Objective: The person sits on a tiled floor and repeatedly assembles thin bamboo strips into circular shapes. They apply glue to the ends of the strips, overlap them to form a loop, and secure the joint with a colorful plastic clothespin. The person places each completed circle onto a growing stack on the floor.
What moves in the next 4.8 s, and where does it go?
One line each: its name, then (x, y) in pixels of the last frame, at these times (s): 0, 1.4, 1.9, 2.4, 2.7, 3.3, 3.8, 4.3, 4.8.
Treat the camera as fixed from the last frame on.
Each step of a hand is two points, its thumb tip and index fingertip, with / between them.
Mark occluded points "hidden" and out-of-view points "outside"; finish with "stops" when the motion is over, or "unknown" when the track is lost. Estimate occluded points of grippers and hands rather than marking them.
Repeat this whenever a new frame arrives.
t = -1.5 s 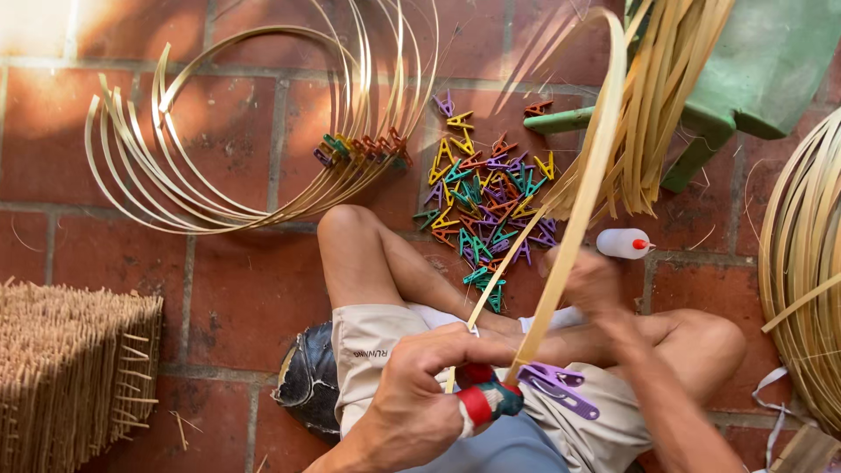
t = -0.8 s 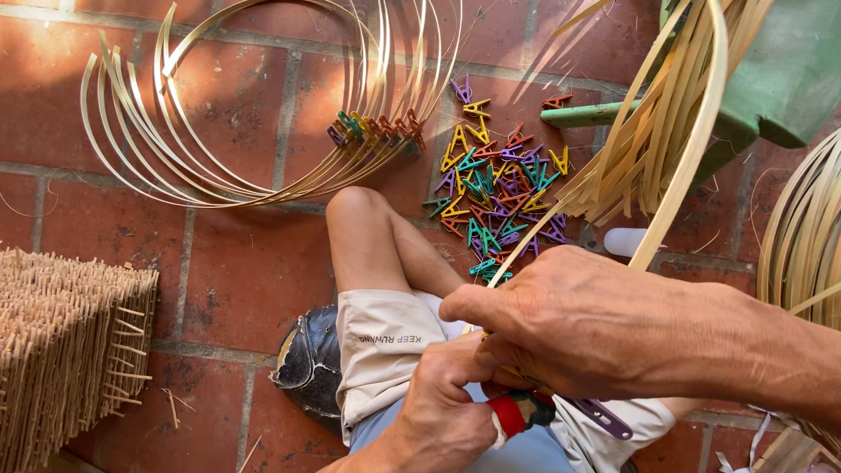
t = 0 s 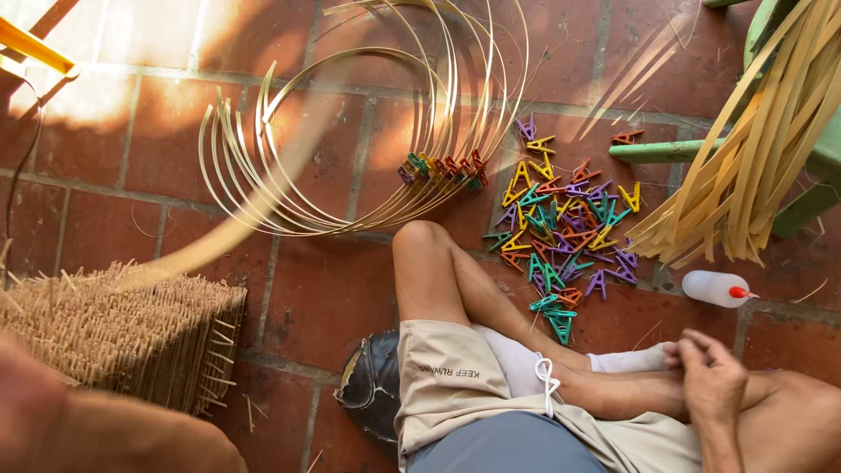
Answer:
curved bamboo strip: (210, 246) (384, 232) stops
curved bamboo strip: hidden (692, 97) (429, 187) (444, 199) (497, 182) (437, 321) (460, 302) (653, 321) (585, 309)
left hand: (38, 275)/(32, 254) (565, 195)/(575, 180) outside (387, 28)/(418, 23) outside (250, 185)/(336, 165) unknown
right hand: (684, 338)/(684, 327) (617, 292)/(618, 289) (568, 375)/(562, 367) (546, 361)/(541, 359) (552, 357)/(546, 352) (632, 231)/(636, 220) (637, 211)/(633, 218) (728, 244)/(710, 220) (629, 245)/(612, 239)

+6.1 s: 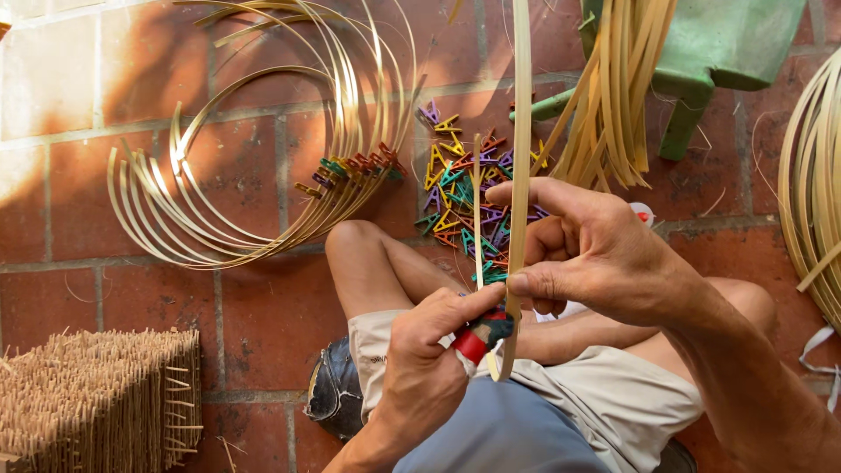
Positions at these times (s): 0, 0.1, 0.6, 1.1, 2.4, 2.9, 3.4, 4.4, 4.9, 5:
white glue bottle with red cap: (640, 214) (640, 214) (640, 214) (640, 214) (640, 214) (626, 215) (651, 256) (662, 308) (656, 238) (646, 228)
curved bamboo strip: (514, 292) (522, 296) (531, 302) (534, 310) (516, 298) (514, 289) (521, 294) (541, 299) (531, 297) (526, 298)
left hand: (487, 328)/(498, 286) (493, 335)/(504, 292) (507, 350)/(517, 304) (526, 360)/(522, 300) (519, 343)/(512, 279) (510, 328)/(506, 268) (519, 338)/(516, 274) (532, 334)/(547, 267) (529, 338)/(527, 274) (522, 340)/(520, 278)
right hand: (517, 282)/(490, 200) (529, 277)/(506, 195) (547, 272)/(533, 190) (541, 320)/(513, 229) (649, 242)/(656, 237) (604, 217)/(662, 201) (633, 283)/(683, 226) (687, 329)/(662, 295) (640, 261)/(679, 202) (634, 236)/(672, 200)

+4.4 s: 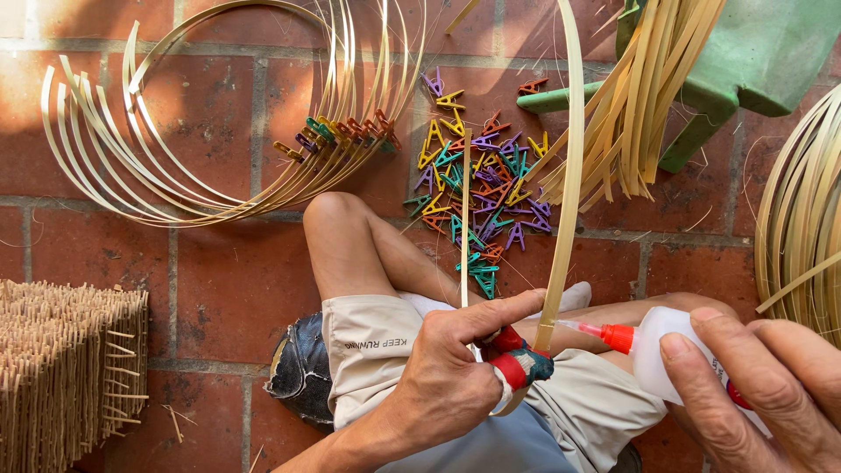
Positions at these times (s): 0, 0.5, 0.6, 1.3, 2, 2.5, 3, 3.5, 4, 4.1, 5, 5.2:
white glue bottle with red cap: (683, 357) (658, 264) (640, 246) (630, 212) stops
curved bamboo strip: (547, 323) (537, 316) (532, 316) (518, 323) (537, 329) (506, 320) (527, 318) (512, 327) (546, 213) (546, 216) outside (18, 210)
purple clothespin: hidden hidden hidden (519, 237) (571, 350) (562, 355) (573, 344) (548, 359) (553, 374) (550, 378) outside (118, 63)
purple clothespin: hidden hidden hidden hidden hidden hidden hidden (572, 211) (434, 334) (434, 335) outside (80, 59)
left hand: (534, 359)/(558, 291) (527, 360)/(532, 291) (518, 361)/(523, 295) (504, 367)/(507, 322) (519, 369)/(536, 320) (493, 375)/(486, 298) (511, 363)/(501, 308) (499, 369)/(494, 339) (497, 375)/(508, 352) (493, 377)/(505, 355) outside (116, 88)/(118, 96)
right hand: (684, 365)/(671, 334) (632, 280)/(682, 227) (623, 250)/(666, 219) (503, 241)/(526, 230) (574, 376)/(545, 338) (565, 231)/(567, 220) (526, 229)/(534, 228) (568, 214)/(566, 200) (424, 360)/(459, 337) (432, 356)/(470, 335) (594, 278)/(597, 269) (589, 279)/(594, 271)

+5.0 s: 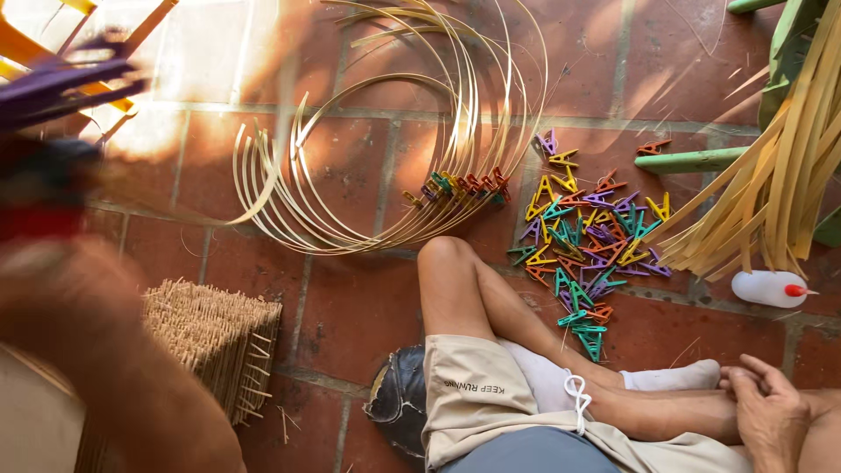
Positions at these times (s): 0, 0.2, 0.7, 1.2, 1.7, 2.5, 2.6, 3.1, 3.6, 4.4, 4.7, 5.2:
curved bamboo strip: (171, 213) (235, 244) (389, 231) (389, 242) stops
curved bamboo strip: hidden hidden hidden hidden outside (476, 249) (471, 251) (568, 379) (597, 367) (607, 360) (623, 351) (701, 428)
purple clothespin: (72, 95) (317, 139) (416, 200) (428, 199) stops
purple clothespin: (53, 68) (296, 138) (399, 203) (411, 202) stops
left hand: (120, 201)/(108, 194) (306, 154)/(306, 159) (405, 218)/(408, 209) (418, 254)/(419, 246) (568, 274)/(578, 265) (467, 48)/(477, 28) (457, 43)/(469, 31) (389, 277)/(412, 241) (562, 411)/(570, 363) (572, 397)/(579, 354) (585, 401)/(598, 360) outside/(680, 394)
right hand: (734, 365)/(737, 354) (727, 365)/(735, 355) (718, 374)/(727, 361) (766, 190)/(786, 193) outside (638, 358)/(642, 360) (631, 365)/(634, 367) (710, 299)/(702, 300) (677, 243)/(663, 227) (681, 262)/(672, 241) (626, 369)/(632, 287) (716, 448)/(693, 331)

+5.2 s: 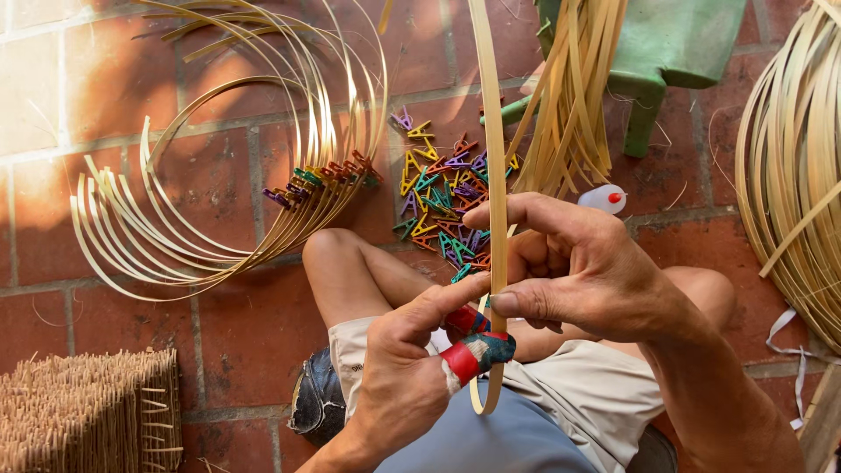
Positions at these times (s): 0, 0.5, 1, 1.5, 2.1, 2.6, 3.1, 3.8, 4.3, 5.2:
white glue bottle with red cap: (602, 200) (602, 200) (601, 198) (655, 215) (668, 288) (676, 291) (633, 213) (586, 210) stops
curved bamboo strip: (498, 296) (501, 282) (479, 278) (502, 278) (527, 291) (526, 290) (503, 284) (451, 304) (478, 295) (461, 306)
teal clothespin: hidden hidden hidden hidden hidden hidden hidden hidden (531, 265) (497, 321)
left hand: (492, 345)/(485, 277) (502, 333)/(500, 268) (481, 331)/(473, 270) (502, 328)/(494, 263) (526, 341)/(524, 275) (526, 341)/(524, 273) (502, 332)/(497, 266) (460, 354)/(455, 291) (477, 345)/(476, 282) (459, 358)/(456, 304)
right hand: (502, 304)/(475, 220) (526, 276)/(510, 199) (577, 200)/(641, 187) (625, 235)/(677, 188) (655, 327)/(650, 251) (664, 329)/(640, 265) (614, 234)/(659, 185) (508, 249)/(503, 239) (554, 277)/(539, 250) (533, 237)/(525, 220)

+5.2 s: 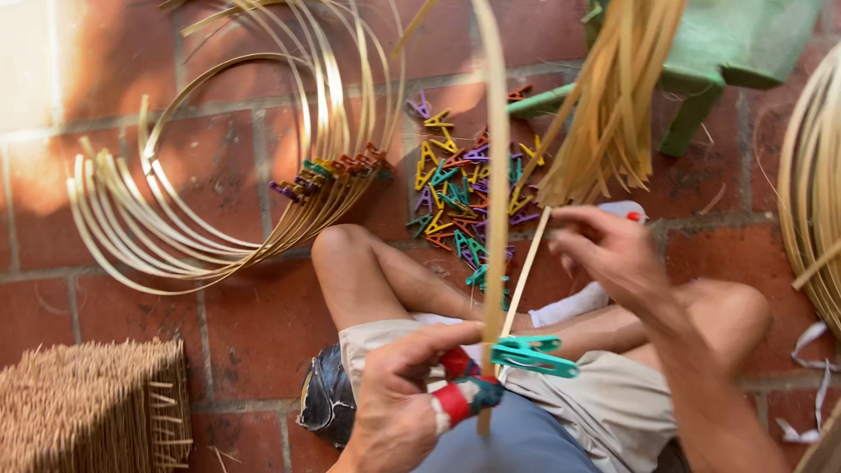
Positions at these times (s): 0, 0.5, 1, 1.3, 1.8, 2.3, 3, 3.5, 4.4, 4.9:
curved bamboo strip: (491, 335) (454, 332) (454, 332) (479, 324) (502, 355) (512, 369) (438, 317) (338, 280) (259, 251) (261, 249)
teal clothespin: (532, 355) (499, 347) (496, 347) (519, 339) (548, 358) (557, 371) (484, 344) (370, 257) (288, 196) (283, 193)
green clothespin: hidden hidden hidden hidden (461, 297) (437, 328) (388, 319) (323, 256) (272, 205) (270, 203)
left hand: (490, 393)/(486, 333) (460, 389)/(459, 357) (460, 383)/(458, 353) (480, 374)/(478, 350) (502, 384)/(509, 361) (506, 391)/(522, 372) (406, 375)/(418, 348) unknown
right hand: (563, 246)/(554, 226) (483, 253)/(501, 240) (508, 234)/(513, 217) (485, 237)/(492, 224) (483, 327)/(469, 271) (447, 363)/(465, 317) (565, 333)/(523, 200) (647, 248)/(642, 246) (605, 194)/(605, 189) (601, 68)/(605, 77)

